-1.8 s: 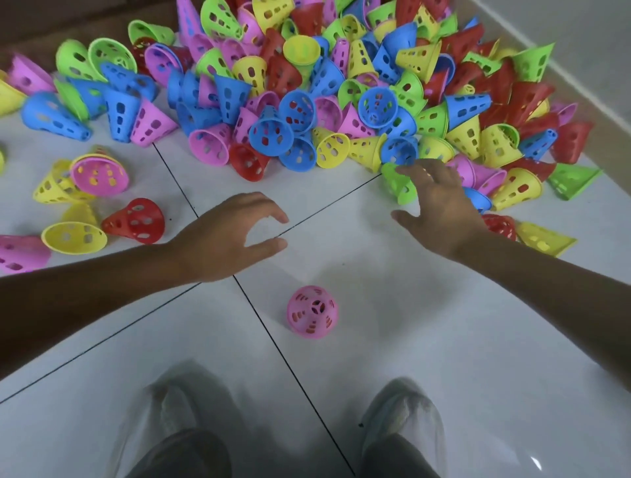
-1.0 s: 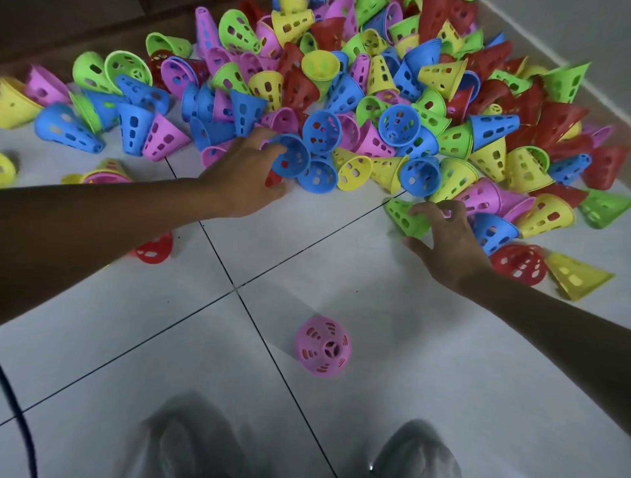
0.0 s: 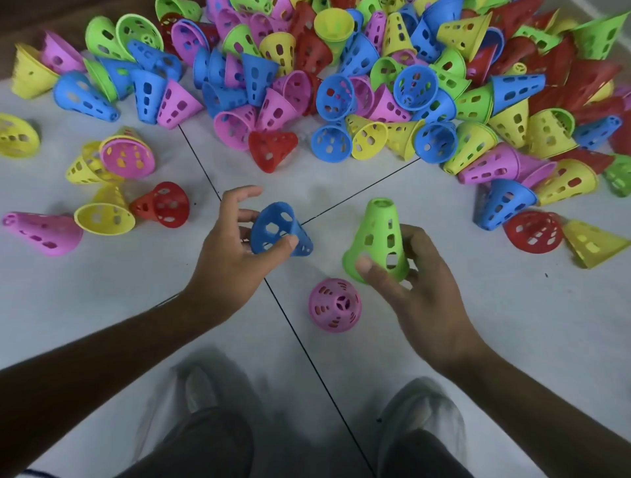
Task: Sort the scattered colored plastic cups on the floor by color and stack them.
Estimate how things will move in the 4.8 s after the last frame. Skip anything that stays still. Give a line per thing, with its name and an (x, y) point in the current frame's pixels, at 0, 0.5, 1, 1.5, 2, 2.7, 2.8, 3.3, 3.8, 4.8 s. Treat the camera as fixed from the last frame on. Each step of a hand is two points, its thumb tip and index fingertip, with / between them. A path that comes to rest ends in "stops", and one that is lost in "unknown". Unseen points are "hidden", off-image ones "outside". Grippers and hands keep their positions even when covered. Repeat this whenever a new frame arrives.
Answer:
green perforated cup: (377, 243) (336, 309) (338, 332) hidden hidden hidden hidden hidden hidden hidden
blue perforated cup: (280, 232) (295, 237) (343, 282) (339, 305) (333, 305) stops
blue perforated cup: (504, 202) (504, 202) (504, 202) (504, 202) (503, 204) (462, 244) (459, 245) (421, 258) (430, 275) (365, 293)
red perforated cup: (271, 149) (271, 149) (271, 149) (271, 149) (271, 149) (278, 145) (276, 153) (266, 186) (296, 228) (277, 257)
left hand: (292, 237)/(265, 194) (291, 253)/(272, 240) (351, 330)/(339, 268) (342, 337)/(348, 288) (311, 255)/(315, 231) (276, 186)/(278, 140) (272, 185)/(271, 138) (271, 207)/(260, 175) (306, 235)/(289, 207) (302, 288)/(286, 255)
right hand: (360, 260)/(376, 239) (325, 334)/(340, 282) (360, 330)/(376, 282) (439, 287)/(447, 252) (492, 233)/(502, 193) (469, 236)/(473, 214) (467, 236)/(466, 224) (444, 265)/(441, 266) (438, 303)/(445, 264) (346, 328)/(374, 273)

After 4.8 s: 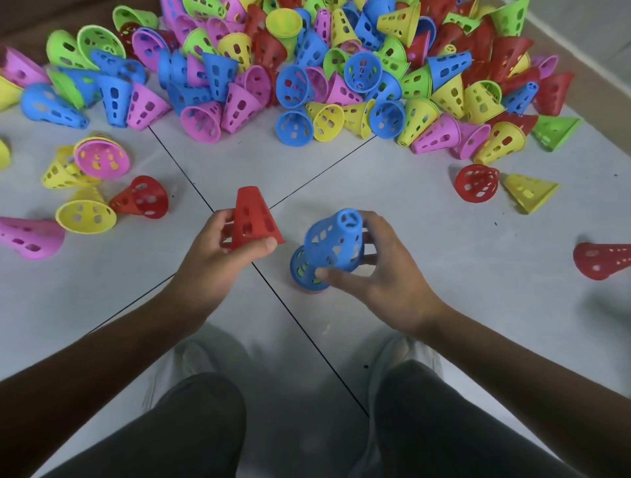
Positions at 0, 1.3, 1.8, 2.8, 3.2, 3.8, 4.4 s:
red perforated cup: (253, 219) (316, 265) (316, 265) (316, 265) (316, 265) (316, 265) hidden
red perforated cup: (476, 183) (476, 183) (476, 183) (369, 209) (357, 206) (336, 206) (312, 265)
red perforated cup: (142, 198) (142, 198) (142, 198) (136, 192) (135, 190) (182, 210) (240, 220)
left hand: (279, 241)/(262, 220) (322, 283)/(325, 240) (273, 246)/(283, 209) (171, 209)/(154, 179) (130, 227)/(126, 183) (212, 230)/(165, 173) (270, 235)/(238, 199)
right hand: (321, 271)/(340, 222) (437, 234)/(443, 199) (464, 210)/(479, 166) (354, 218)/(377, 203) (348, 193)/(373, 186) (317, 231)/(331, 201) (294, 290)/(304, 243)

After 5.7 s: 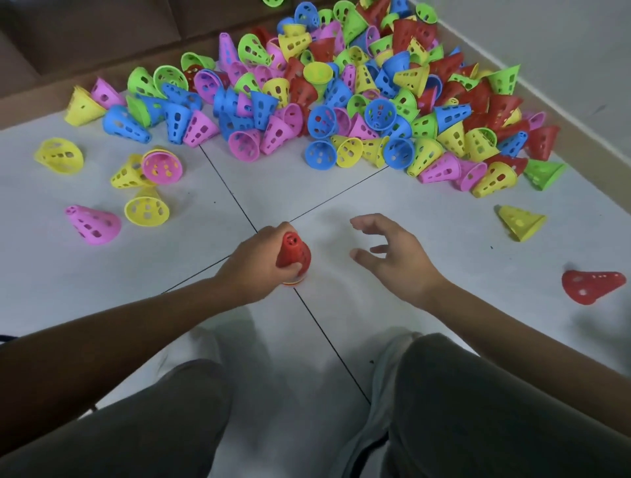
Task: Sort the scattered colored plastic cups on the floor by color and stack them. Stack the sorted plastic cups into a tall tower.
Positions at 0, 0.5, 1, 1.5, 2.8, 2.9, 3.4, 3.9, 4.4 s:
red perforated cup: (293, 256) (149, 245) (136, 247) (136, 247) (136, 247) (136, 247) hidden hidden hidden
yellow perforated cup: (147, 208) (147, 208) (147, 208) (147, 208) (121, 163) (104, 159) (124, 239) (131, 258) hidden
pink perforated cup: (95, 225) (95, 225) (95, 225) (95, 225) (83, 217) (75, 212) (14, 178) (29, 196) (77, 206)
left hand: (300, 268)/(295, 244) (154, 256)/(142, 235) (49, 250)/(47, 232) outside (100, 234)/(96, 211) (97, 228)/(89, 211) (50, 193)/(55, 186) (87, 227)/(83, 201) (118, 229)/(129, 204)
right hand: (353, 249)/(353, 222) (248, 231)/(241, 213) (148, 173)/(141, 157) (119, 158)/(126, 145) (94, 178)/(122, 185) (79, 172)/(103, 172) (114, 264)/(120, 222) (130, 264)/(141, 219) (169, 202)/(169, 182)

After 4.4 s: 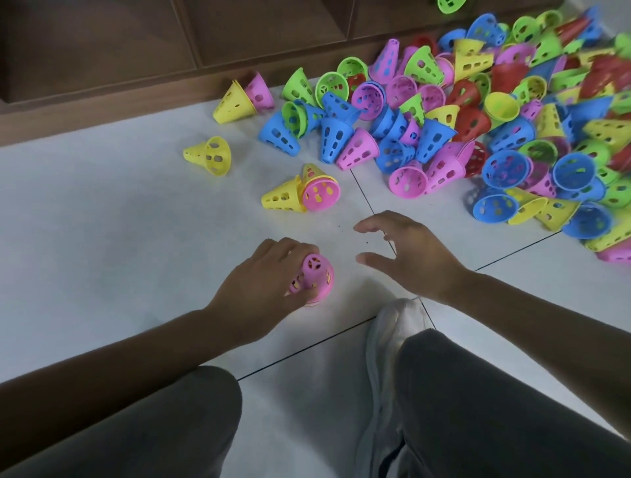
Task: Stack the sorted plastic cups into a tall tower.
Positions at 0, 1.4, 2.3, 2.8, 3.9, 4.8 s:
pink perforated cup: (313, 278) (297, 250) (297, 250) hidden hidden hidden
nested yellow and pink cups: (318, 188) (324, 197) (310, 254) (293, 246) hidden hidden
yellow perforated cup: (284, 196) (280, 194) (262, 218) (271, 168) (287, 229) (287, 229)
left hand: (317, 291)/(317, 253) (277, 226)/(271, 214) (275, 216)/(267, 204) (284, 167)/(281, 170) (238, 207)/(235, 176) (227, 177)/(214, 141)
right hand: (359, 257)/(357, 231) (317, 211)/(332, 199) (300, 285)/(314, 224) (285, 271)/(293, 218) (346, 204)/(349, 167) (346, 165)/(348, 133)

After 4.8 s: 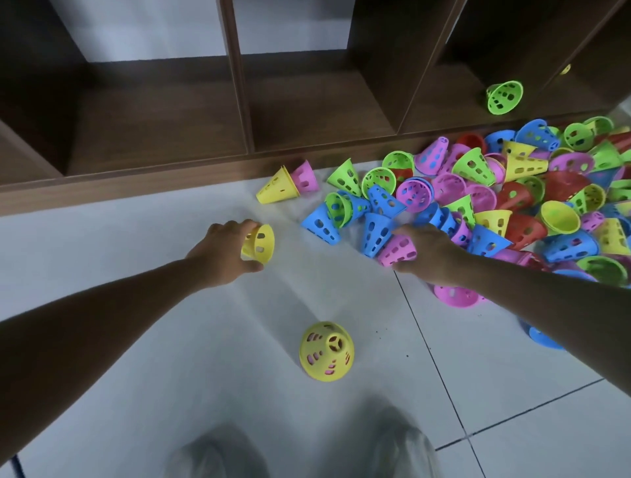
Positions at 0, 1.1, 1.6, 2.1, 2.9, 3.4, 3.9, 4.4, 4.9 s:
yellow perforated cup: (256, 243) (322, 295) (331, 356) (310, 364) hidden hidden hidden hidden hidden
pink perforated cup: (398, 250) (402, 297) (405, 296) (340, 335) (326, 351) stops
blue perforated cup: (321, 224) (321, 224) (321, 224) (321, 224) (321, 224) (329, 228) (322, 254) (289, 292) (294, 274)
blue perforated cup: (376, 234) (376, 234) (376, 234) (376, 234) (376, 234) (368, 248) (380, 280) (414, 288) (400, 282)
left hand: (263, 266)/(255, 225) (330, 323)/(317, 279) (337, 384)/(338, 326) (290, 359)/(292, 318) (298, 264)/(301, 239) (315, 252)/(321, 224) (317, 261)/(307, 250) (295, 316)/(289, 273) (316, 300)/(296, 271)
right hand: (391, 267)/(394, 230) (404, 311)/(421, 281) (390, 305)/(401, 300) (314, 375)/(334, 310) (370, 276)/(371, 254) (368, 255)/(367, 231) (388, 300)/(388, 266) (399, 309)/(417, 277) (381, 301)/(400, 282)

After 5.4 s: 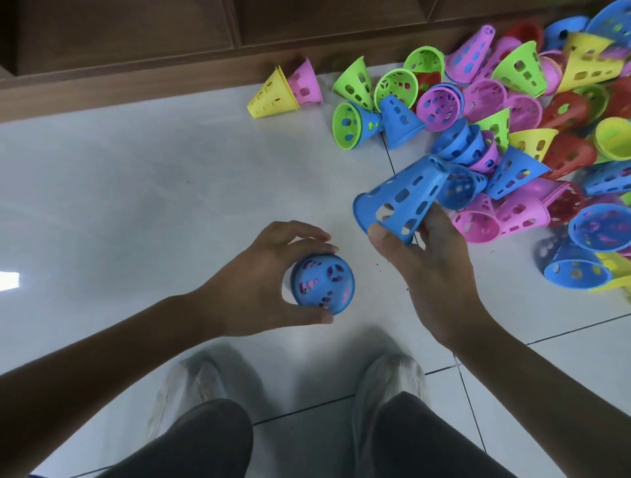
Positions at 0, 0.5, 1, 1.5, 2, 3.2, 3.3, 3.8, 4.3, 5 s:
blue perforated cup: (399, 200) (317, 279) (321, 285) (321, 285) (321, 285) (321, 285) (321, 285) (321, 285) (321, 285) hidden
yellow and pink cup pair: (285, 91) (285, 91) (285, 91) (285, 91) (300, 92) (262, 186) (260, 191) (247, 248) (307, 287) (334, 280)
nested green and blue cups: (354, 125) (354, 125) (354, 125) (354, 125) (354, 125) (351, 162) (357, 165) (386, 211) (396, 241) (397, 242)
left hand: (333, 320)/(334, 253) (280, 292)/(285, 233) (266, 195)/(268, 170) (274, 122)/(285, 67) (295, 118)/(314, 55) (286, 203)/(280, 134) (284, 210)/(278, 133) (274, 308)/(255, 194) (300, 328)/(307, 263) (330, 305)/(356, 239)
right hand: (375, 224)/(385, 204) (303, 316)/(320, 248) (344, 271)/(339, 221) (368, 142)/(375, 101) (359, 153)/(356, 89) (356, 181)/(365, 146) (356, 190)/(370, 156) (376, 244)/(386, 209) (388, 274)/(401, 242) (388, 273)/(399, 236)

